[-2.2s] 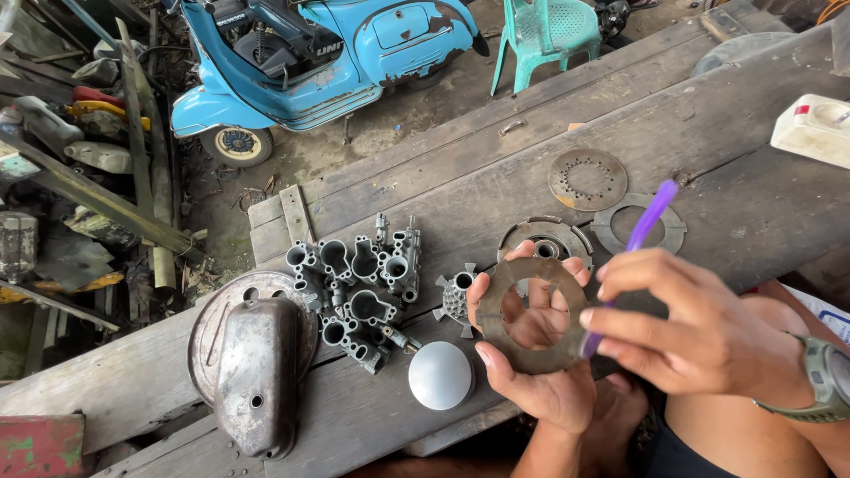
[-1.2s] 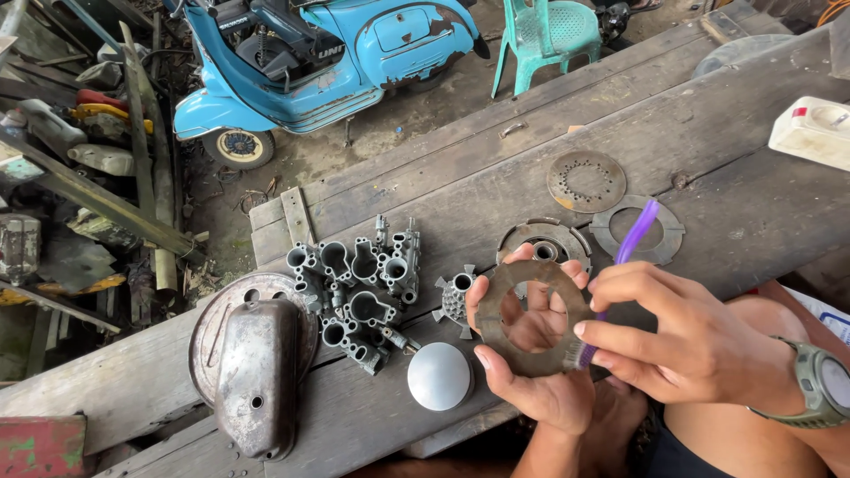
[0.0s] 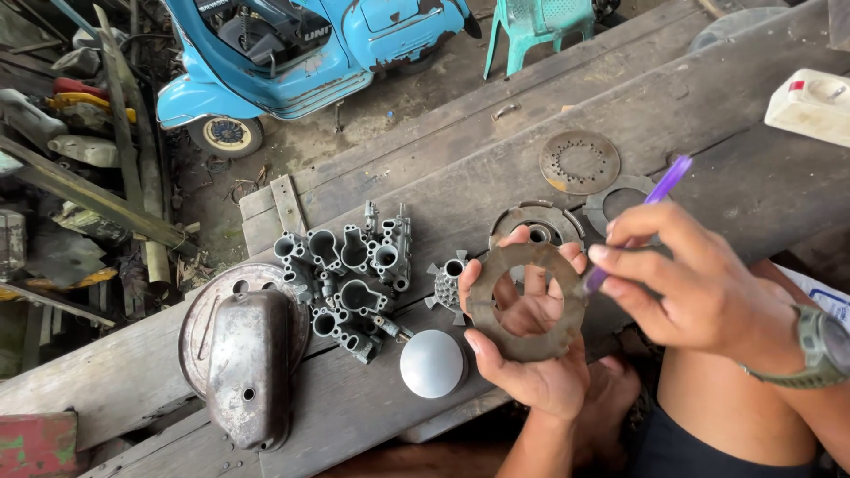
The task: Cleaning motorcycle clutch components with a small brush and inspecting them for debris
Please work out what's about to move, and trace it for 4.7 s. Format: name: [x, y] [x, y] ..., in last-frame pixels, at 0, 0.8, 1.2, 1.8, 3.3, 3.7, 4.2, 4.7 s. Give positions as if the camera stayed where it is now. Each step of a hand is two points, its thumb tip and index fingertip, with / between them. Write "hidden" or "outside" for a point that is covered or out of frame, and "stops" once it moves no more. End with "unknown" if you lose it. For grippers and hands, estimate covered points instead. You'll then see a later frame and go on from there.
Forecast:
brown metal clutch plate ring: [527, 301] [535, 300] [558, 300] [558, 294] [558, 313] [553, 320] [580, 317] [558, 319]
small purple brush: [636, 223] [656, 211] [656, 194] [662, 193] [601, 267] [603, 269] [632, 255] [621, 258]
left hand: [472, 332]/[475, 259] [471, 324]/[487, 255] [487, 319]/[519, 248] [488, 307]/[528, 241] [515, 352]/[532, 280] [511, 366]/[525, 290] [542, 350]/[563, 278] [507, 361]/[530, 287]
right hand: [605, 279]/[601, 256] [606, 277]/[600, 250] [606, 251]/[606, 240] [607, 246]/[604, 240] [593, 278]/[588, 256] [599, 282]/[589, 261] [596, 277]/[592, 261] [602, 273]/[596, 259]

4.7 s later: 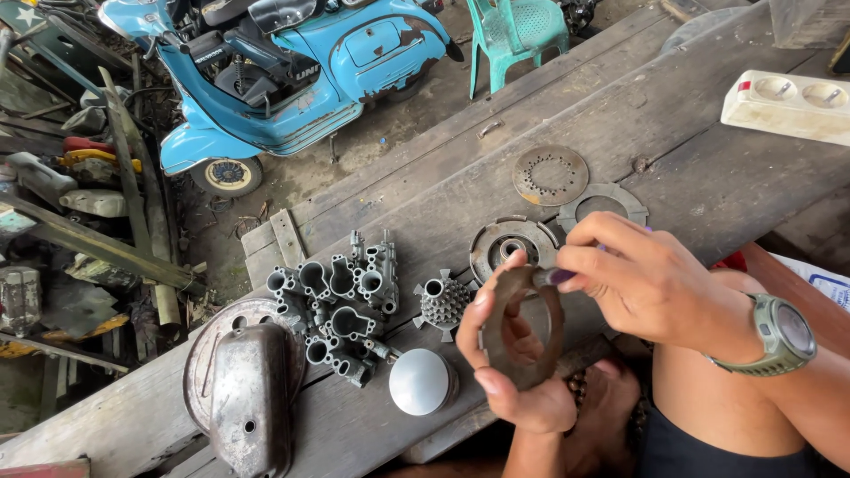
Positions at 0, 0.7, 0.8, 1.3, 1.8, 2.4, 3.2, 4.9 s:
brown metal clutch plate ring: [523, 328] [533, 325] [545, 325] [555, 322] [570, 318] [567, 312] [571, 308] outside
small purple brush: [584, 263] [590, 252] [589, 257] [591, 256] [591, 262] [586, 261] [599, 225] hidden
left hand: [479, 372]/[495, 300] [495, 356]/[514, 282] [529, 352]/[533, 276] [531, 361]/[542, 275] [555, 345]/[564, 263] [546, 333]/[564, 253] [551, 331]/[570, 249] outside/[597, 376]
right hand: [570, 278]/[561, 266] [578, 274]/[572, 259] [568, 278]/[566, 262] [590, 260]/[579, 246] [587, 267]/[582, 253] [587, 265]/[581, 244] [591, 255]/[583, 241] unknown

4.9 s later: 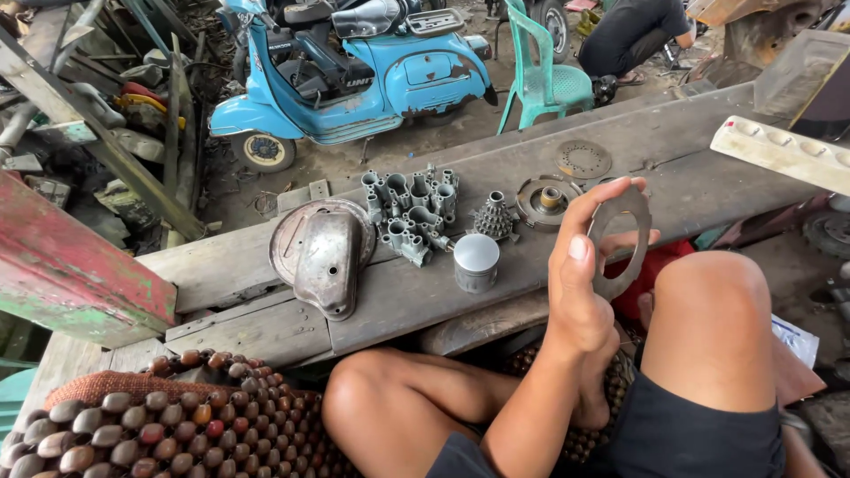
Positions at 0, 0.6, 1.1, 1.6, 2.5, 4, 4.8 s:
brown metal clutch plate ring: [619, 242] [612, 234] [599, 226] [611, 212] [652, 366] [637, 397] [579, 361]
small purple brush: hidden hidden [685, 180] [620, 187] [671, 302] [651, 335] [695, 305]
left hand: [585, 237]/[624, 182] [566, 226]/[615, 175] [565, 224]/[581, 169] [589, 210]/[593, 168] [627, 373]/[626, 284] [631, 423]/[622, 319] [544, 363]/[583, 299]

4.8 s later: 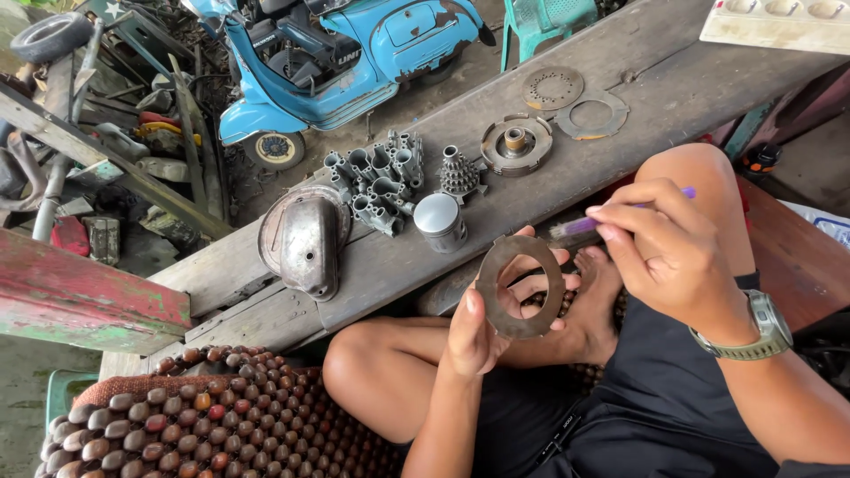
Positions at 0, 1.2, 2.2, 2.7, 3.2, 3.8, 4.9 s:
brown metal clutch plate ring: [521, 287] [566, 161] [545, 205] [549, 206] [561, 207] [573, 196] [550, 205]
small purple brush: [622, 212] [625, 86] [608, 118] [608, 119] [622, 115] [635, 108] [624, 126]
left hand: [477, 293]/[528, 230] [536, 146]/[563, 116] [501, 200]/[544, 154] [498, 200]/[547, 158] [503, 198]/[564, 154] [532, 183]/[571, 141] [496, 188]/[564, 152]
right hand: [606, 225]/[595, 213] [607, 114]/[599, 102] [593, 145]/[584, 139] [592, 144]/[585, 138] [598, 134]/[601, 131] [612, 132]/[614, 131] [596, 150]/[596, 147]

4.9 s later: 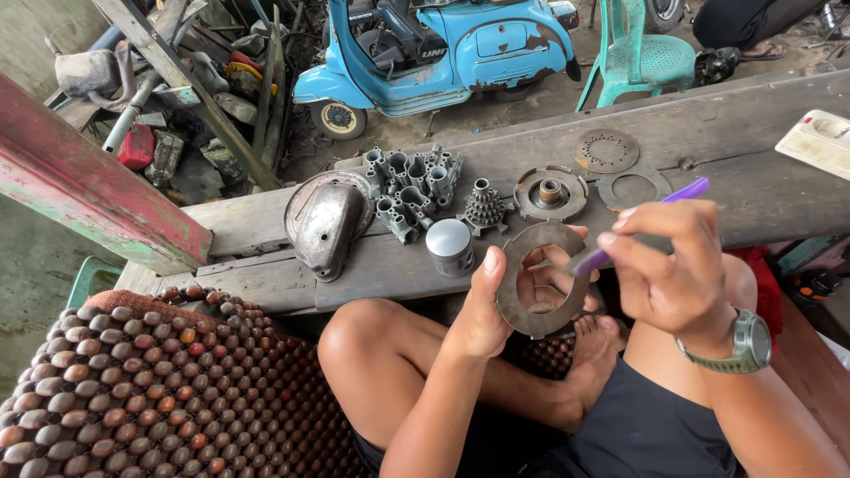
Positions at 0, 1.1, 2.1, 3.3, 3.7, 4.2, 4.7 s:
brown metal clutch plate ring: [542, 279] [544, 285] [541, 300] [535, 288] [540, 289] [532, 284] [521, 282]
left hand: [492, 248]/[577, 231] [492, 251]/[579, 238] [488, 276]/[571, 255] [484, 254]/[571, 244] [495, 253]/[576, 264] [486, 251]/[566, 241] [484, 271]/[543, 228]
right hand: [607, 240]/[604, 239] [604, 249]/[601, 250] [614, 242]/[603, 246] [599, 247]/[584, 248] [597, 237]/[595, 237] [589, 249]/[585, 243] [594, 233]/[585, 235]

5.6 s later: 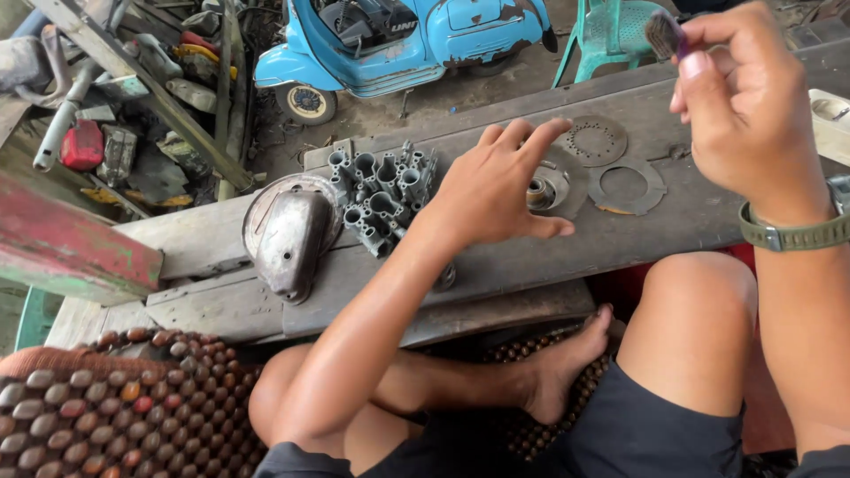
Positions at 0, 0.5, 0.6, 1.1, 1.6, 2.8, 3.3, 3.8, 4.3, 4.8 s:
small purple brush: [680, 50] [653, 108] [656, 108] [677, 114] [694, 128] [728, 112] [630, 120] [592, 108] [668, 143] [641, 156]
left hand: [558, 234]/[567, 121] [533, 235]/[568, 142] [532, 236]/[569, 144] [526, 241]/[572, 150] [535, 236]/[575, 145] [585, 235]/[584, 117] [289, 260]/[289, 240] unknown
right hand: [689, 60]/[687, 36] [638, 105]/[623, 90] [642, 107]/[629, 90] [654, 111]/[645, 94] [669, 123]/[661, 106] [672, 115]/[661, 89] [585, 132]/[569, 108] [570, 132]/[539, 107] [626, 148]/[614, 125] [610, 153]/[610, 142]

